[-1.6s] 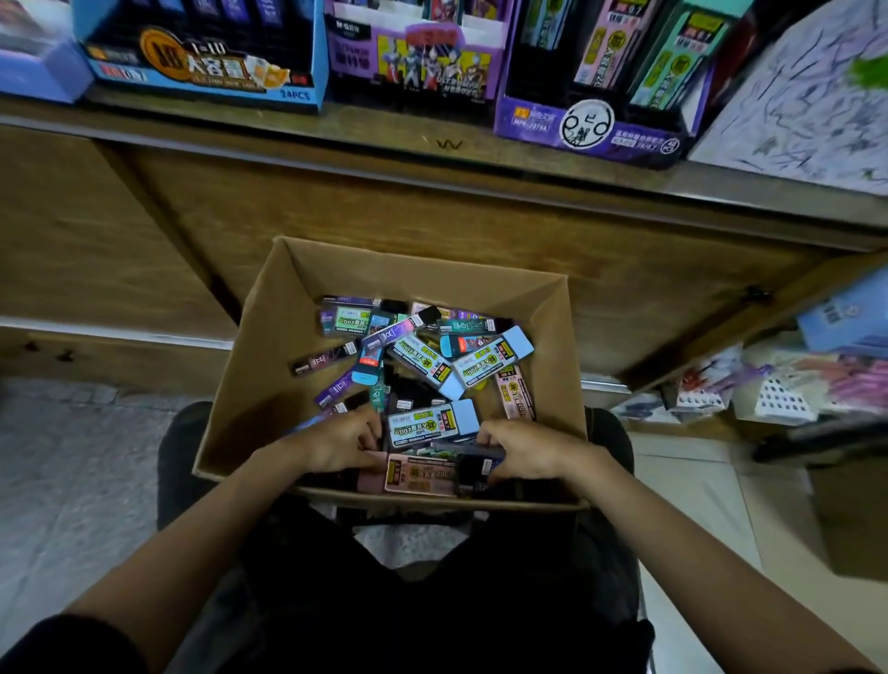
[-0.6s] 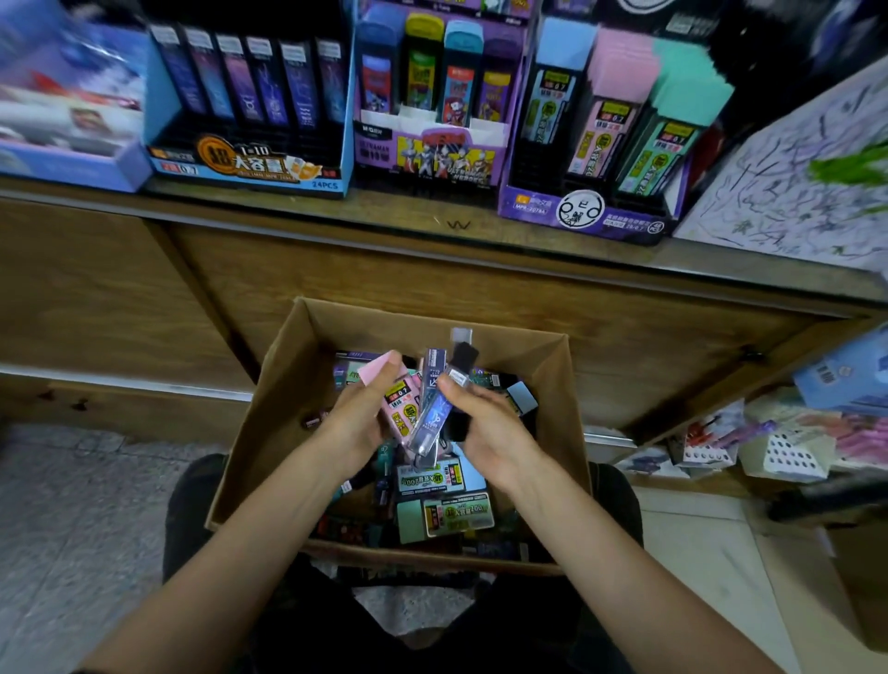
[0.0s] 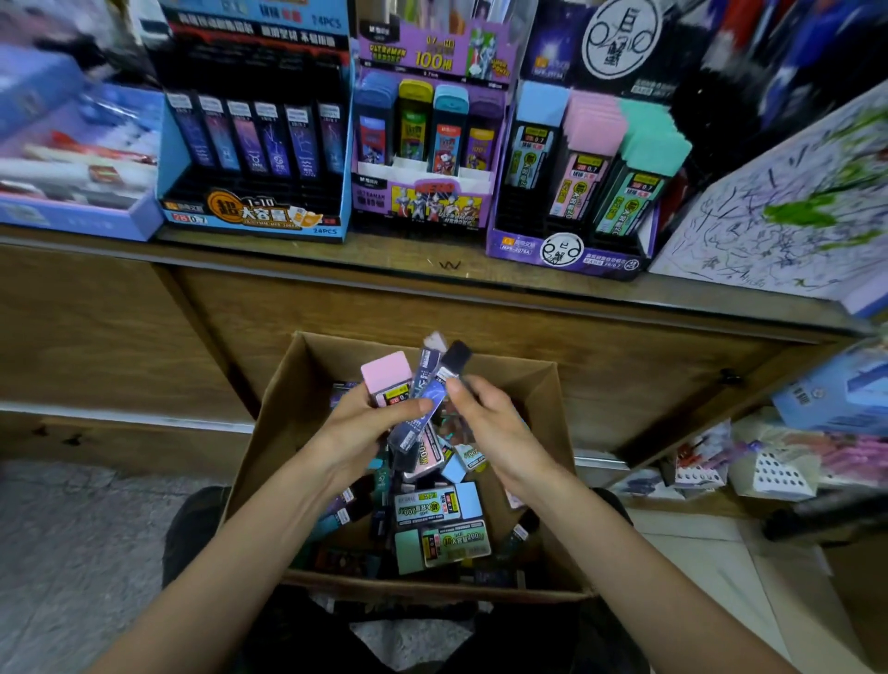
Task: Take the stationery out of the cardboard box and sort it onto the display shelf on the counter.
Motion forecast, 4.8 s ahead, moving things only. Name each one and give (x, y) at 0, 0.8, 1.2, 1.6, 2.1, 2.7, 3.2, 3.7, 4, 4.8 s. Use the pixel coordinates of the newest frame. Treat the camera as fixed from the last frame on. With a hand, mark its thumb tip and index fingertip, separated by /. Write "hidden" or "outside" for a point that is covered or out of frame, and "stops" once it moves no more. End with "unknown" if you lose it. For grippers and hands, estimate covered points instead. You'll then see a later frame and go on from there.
wide pink lead case: (402, 411) (316, 282) (283, 222) (200, 225) (191, 219) (200, 201) (166, 215) (64, 232) (75, 233) (143, 214)
slim purple lead tube: hidden (470, 215) (477, 76) (323, 88) (330, 119) (323, 135) stops
slim blue lead tube: (430, 396) (349, 266) (320, 201) (235, 198) (225, 195) (235, 170) (224, 160) (182, 115) (183, 128) (182, 129)
slim dark teal lead tube: (425, 372) (336, 275) (308, 222) (225, 222) (220, 218) (230, 200) (196, 221) (111, 237) (120, 238) (232, 200)
left hand: (433, 409)/(432, 385) (350, 274)/(342, 246) (317, 213)/(316, 193) (232, 210)/(225, 190) (221, 206)/(214, 186) (228, 182)/(227, 162) (170, 174)/(190, 169) (67, 190)/(89, 176) (78, 192)/(99, 178) (119, 140)/(175, 160)
right hand: (447, 380)/(430, 384) (483, 206)/(490, 191) (493, 50)/(484, 45) (321, 45)/(326, 28) (317, 80)/(315, 62) (280, 77)/(289, 83) (236, 98)/(239, 111) (173, 83)/(177, 85) (166, 94)/(207, 119) (168, 160)/(151, 148)

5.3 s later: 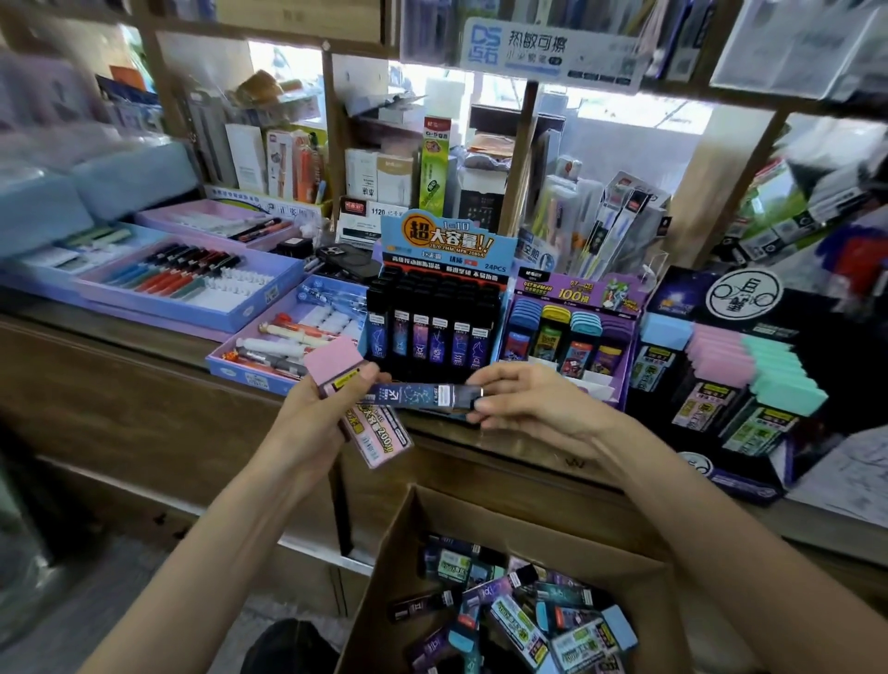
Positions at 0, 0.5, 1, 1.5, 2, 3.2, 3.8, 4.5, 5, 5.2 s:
wide pink lead case: (359, 403) (358, 431) (336, 435) (350, 427) (458, 422) (702, 398) (715, 410) stops
slim dark teal lead tube: (423, 396) (427, 311) (400, 324) (395, 334) stops
wide light blue lead case: hidden hidden hidden hidden hidden hidden outside outside outside (499, 630)
left hand: (372, 374)/(378, 365) (360, 395)/(378, 396) (341, 403)/(356, 399) (359, 399)/(371, 400) (469, 397)/(471, 387) (630, 474)/(636, 418) (545, 546)/(561, 538) outside outside (496, 637)/(496, 624)
right hand: (472, 406)/(462, 385) (461, 271)/(454, 268) (408, 284)/(404, 276) (409, 291)/(405, 284) (474, 375)/(475, 373) (736, 368)/(731, 355) (702, 479)/(690, 455) outside outside outside

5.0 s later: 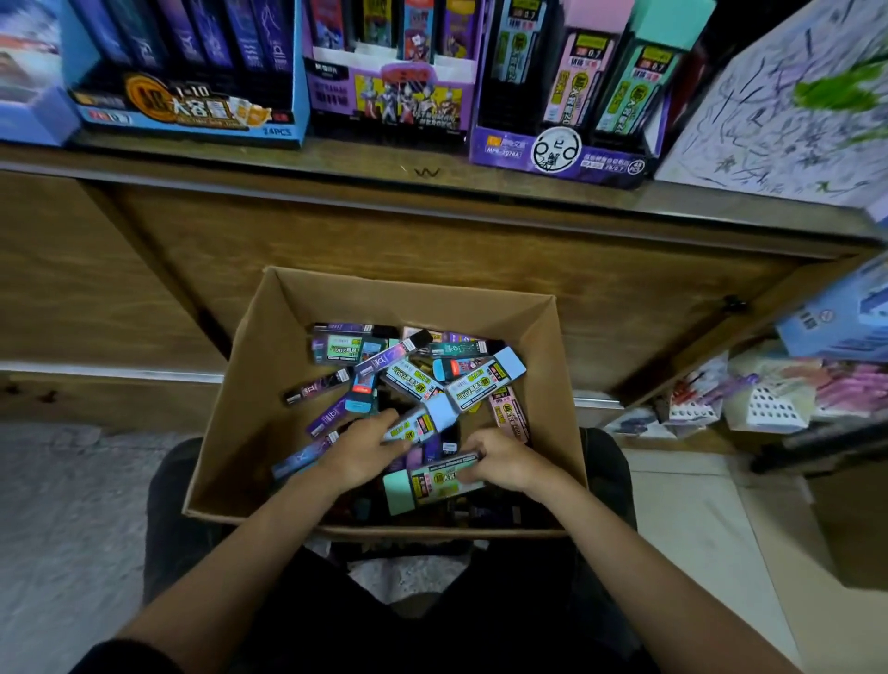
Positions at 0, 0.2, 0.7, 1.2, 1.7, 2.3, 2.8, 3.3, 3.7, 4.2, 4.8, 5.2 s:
wide light blue lead case: (418, 424) (377, 377) (398, 327) (407, 257) (457, 156) (483, 174) (482, 187) (532, 95) outside (520, 12) (520, 20) (523, 19)
wide mint green lead case: (433, 481) (441, 428) (421, 358) (430, 295) (630, 70) (660, 54) (651, 74) stops
left hand: (410, 437)/(401, 430) (382, 389)/(383, 380) (424, 362)/(414, 343) (431, 304)/(421, 279) (449, 154)/(463, 158) (477, 178)/(487, 181) (484, 183)/(491, 176) (538, 89)/(546, 77) (459, 91)/(438, 39) (438, 114)/(432, 75) (421, 97)/(420, 53) (367, 305)/(377, 285)
right hand: (454, 476)/(454, 457) (461, 431)/(458, 412) (433, 388)/(447, 377) (423, 249)/(443, 255) (662, 31)/(681, 16) (690, 19)/outside (681, 39)/outside outside outside outside outside (481, 251)/(465, 239)

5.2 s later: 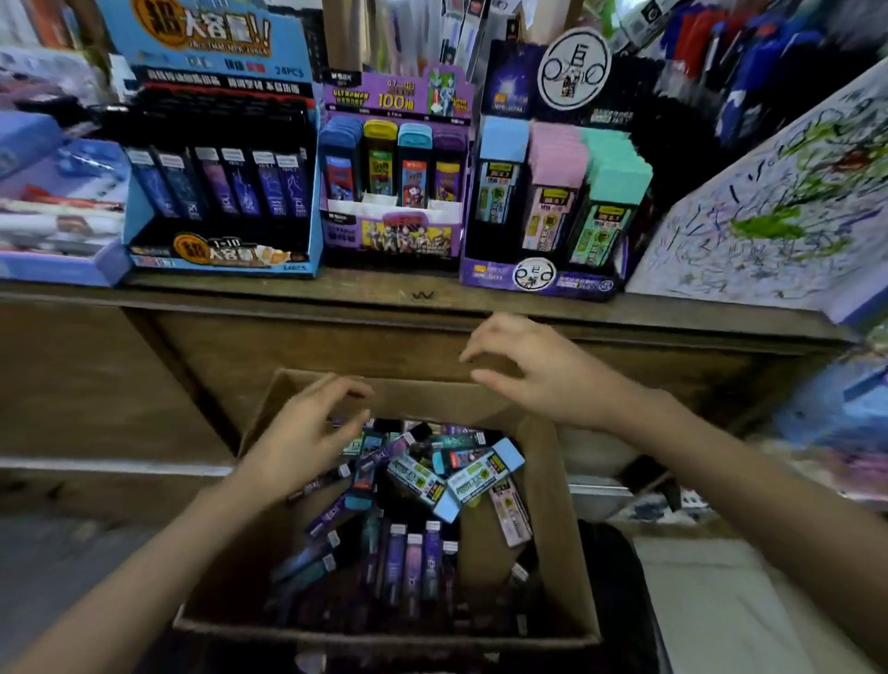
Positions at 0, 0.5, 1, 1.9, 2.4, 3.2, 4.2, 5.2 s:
slim pink-purple lead tube: (412, 568) (412, 568) (412, 568) (401, 586) (405, 581) (418, 553) hidden (439, 452)
slim dark red lead tube: hidden hidden hidden hidden hidden hidden (419, 501) (422, 433)
left hand: (368, 415)/(377, 395) (366, 555)/(348, 478) (379, 555)/(373, 518) (356, 546)/(350, 541) (356, 569)/(352, 544) (393, 546)/(383, 532) (395, 533)/(408, 505) (446, 471)/(429, 432)
right hand: (469, 369)/(456, 356) (441, 555)/(452, 541) (428, 537)/(451, 529) (388, 531)/(430, 530) (385, 535)/(419, 521) (410, 524)/(412, 516) (414, 467)/(411, 459) (449, 402)/(447, 404)

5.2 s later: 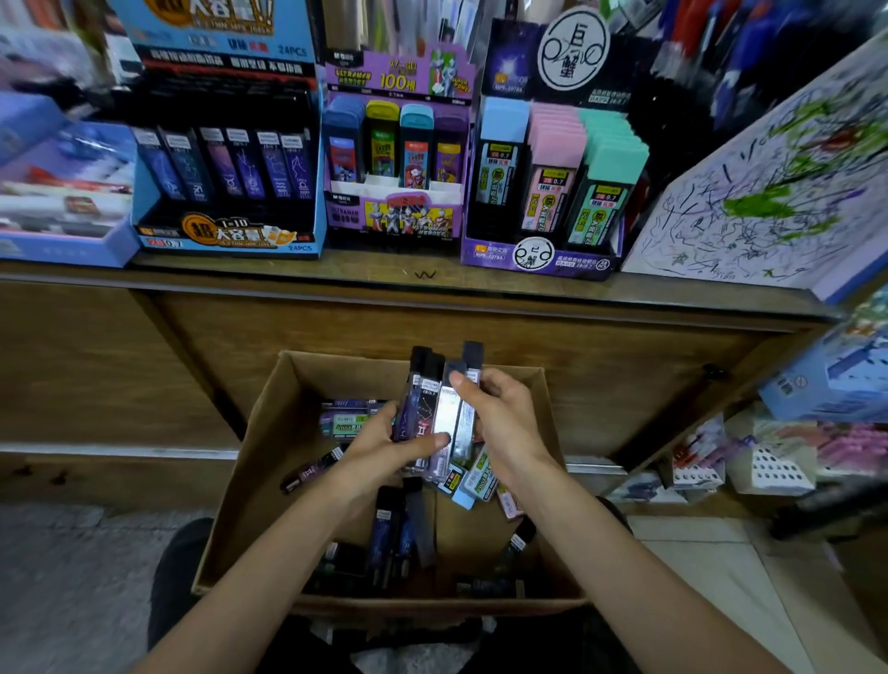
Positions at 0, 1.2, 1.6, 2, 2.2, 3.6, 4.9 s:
slim indigo lead tube: hidden (436, 110) (259, 94) (204, 148) (209, 147) (191, 141) (191, 141)
slim pink-purple lead tube: (444, 421) (339, 194) (182, 198) (116, 221) (114, 220) (229, 150) (193, 117)
slim dark red lead tube: (426, 407) (305, 160) (120, 159) (36, 188) (30, 188) (71, 180) (246, 118)
slim blue starry lead tube: (411, 399) (284, 188) (121, 194) (55, 222) (52, 221) (80, 218) (164, 201)
left hand: (450, 441)/(432, 407) (361, 220)/(331, 197) (204, 229)/(188, 204) (134, 247)/(122, 223) (132, 245)/(120, 220) (172, 241)/(152, 233) (202, 197)/(232, 215)
right hand: (452, 377)/(449, 379) (441, 99)/(454, 81) (272, 77)/(281, 76) (206, 125)/(214, 117) (214, 120)/(222, 115) (229, 120)/(233, 112) (281, 93)/(292, 91)

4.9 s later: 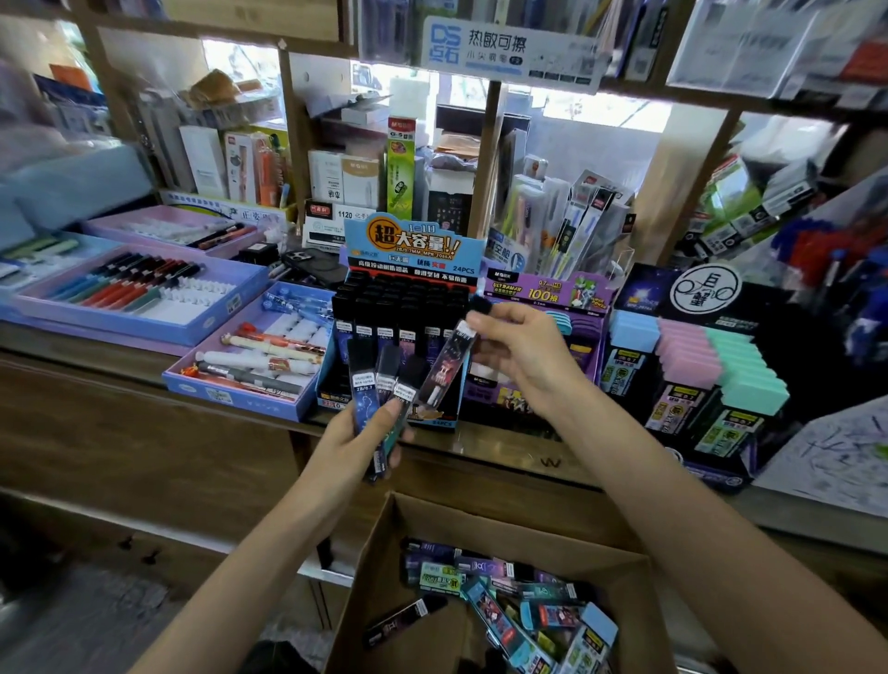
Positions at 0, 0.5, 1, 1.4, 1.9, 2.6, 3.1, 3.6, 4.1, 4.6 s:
slim dark red lead tube: (451, 357) (434, 343) (426, 353) (428, 351) (428, 351) (428, 351) (428, 351) (428, 351) hidden hidden
slim green lead tube: (397, 413) (366, 419) (372, 418) (397, 414) (464, 336) (451, 354) stops
slim violet lead tube: (386, 386) (351, 399) (357, 399) (381, 394) (366, 414) (385, 407) (393, 388) (379, 329) (341, 344) (335, 348)
slim blue starry lead tube: (365, 399) (335, 419) (341, 420) (366, 417) (355, 427) (356, 421) (363, 410) (271, 414) (265, 425) (304, 415)
left hand: (397, 403)/(407, 407) (368, 423)/(372, 422) (375, 421)/(378, 418) (398, 417)/(404, 407) (383, 421)/(382, 413) (387, 418)/(398, 415) (392, 405)/(402, 405) (291, 400)/(311, 407) (274, 402)/(287, 412) (314, 391)/(328, 405)
right hand: (464, 319)/(471, 314) (439, 315)/(444, 303) (425, 327)/(453, 352) (404, 376)/(401, 393) (472, 309)/(472, 314) (449, 329)/(470, 344) (412, 369)/(412, 369) (394, 298)/(397, 296) (349, 315)/(353, 306) (347, 340)/(340, 354)

